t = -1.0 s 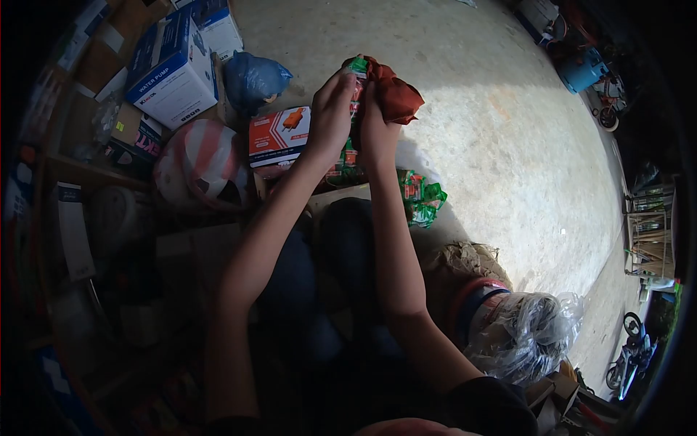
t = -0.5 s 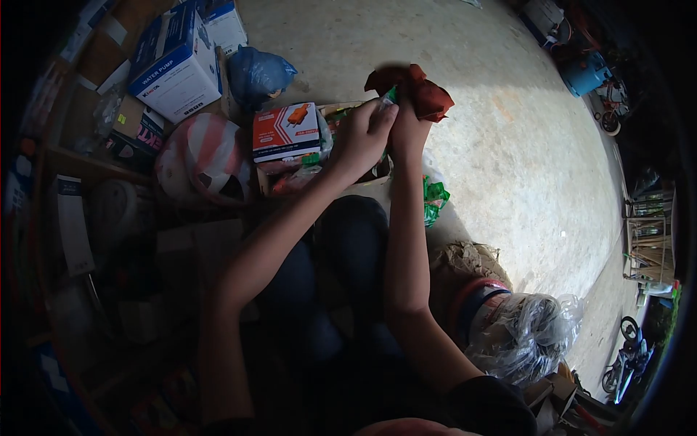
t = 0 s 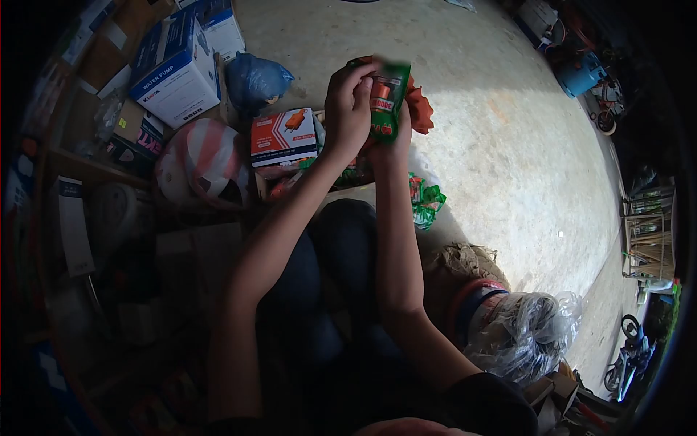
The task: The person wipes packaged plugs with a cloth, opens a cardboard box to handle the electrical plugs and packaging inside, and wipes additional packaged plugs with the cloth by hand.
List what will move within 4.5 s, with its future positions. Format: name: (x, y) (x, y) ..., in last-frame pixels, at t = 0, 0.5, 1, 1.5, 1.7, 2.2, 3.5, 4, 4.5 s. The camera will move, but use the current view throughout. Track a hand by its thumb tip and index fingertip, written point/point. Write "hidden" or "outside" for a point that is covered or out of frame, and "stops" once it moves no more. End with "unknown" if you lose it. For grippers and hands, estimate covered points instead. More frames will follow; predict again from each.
green plastic plug packet: (387, 100) (316, 83) (316, 86) (373, 103) (353, 114) (311, 74) (248, 66) (290, 86) hidden
rust-red cloth: (417, 107) (355, 85) (363, 82) (402, 79) (386, 73) (368, 81) (325, 80) (381, 75) (352, 82)
left hand: (376, 81)/(368, 62) (312, 56)/(321, 43) (308, 76)/(331, 62) (372, 109)/(376, 90) (353, 101)/(359, 75) (301, 56)/(315, 47) (217, 66)/(235, 53) (277, 67)/(285, 56) (323, 62)/(342, 64)
right hand: (396, 96)/(383, 82) (333, 92)/(337, 77) (341, 87)/(339, 77) (385, 73)/(375, 75) (370, 71)/(364, 69) (418, 62)/(380, 44) (354, 67)/(344, 62) (415, 65)/(387, 47) (382, 68)/(354, 48)

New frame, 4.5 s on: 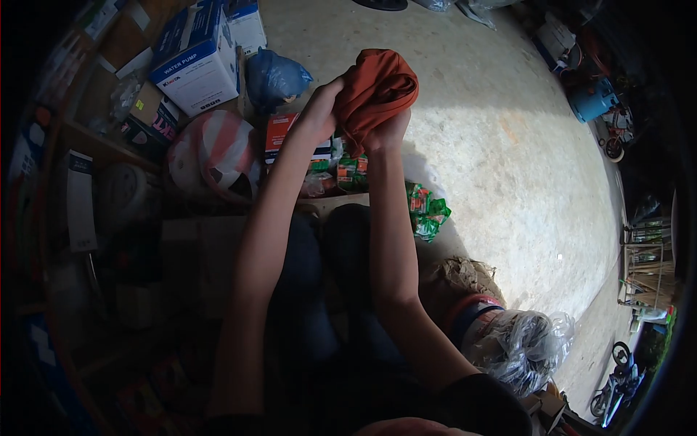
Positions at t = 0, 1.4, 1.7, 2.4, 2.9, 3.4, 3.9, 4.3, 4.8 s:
green plastic plug packet: hidden (376, 50) (396, 94) (383, 74) (384, 65) (369, 70) (391, 95) (365, 57) (381, 86)
rust-red cloth: (377, 92) (374, 81) (419, 102) (388, 117) (397, 92) (388, 104) (395, 125) (376, 95) (394, 130)
left hand: (351, 69)/(368, 73) (344, 54)/(378, 60) (410, 108)/(401, 101) (401, 88)/(376, 98) (375, 71)/(366, 80) (340, 57)/(350, 59) (389, 96)/(386, 110) (361, 67)/(366, 68) (361, 70)/(373, 73)
right hand: (407, 82)/(382, 59) (369, 77)/(409, 49) (427, 90)/(419, 89) (415, 84)/(398, 89) (400, 82)/(385, 82) (403, 79)/(394, 64) (430, 88)/(411, 85) (392, 79)/(392, 62) (430, 87)/(409, 74)

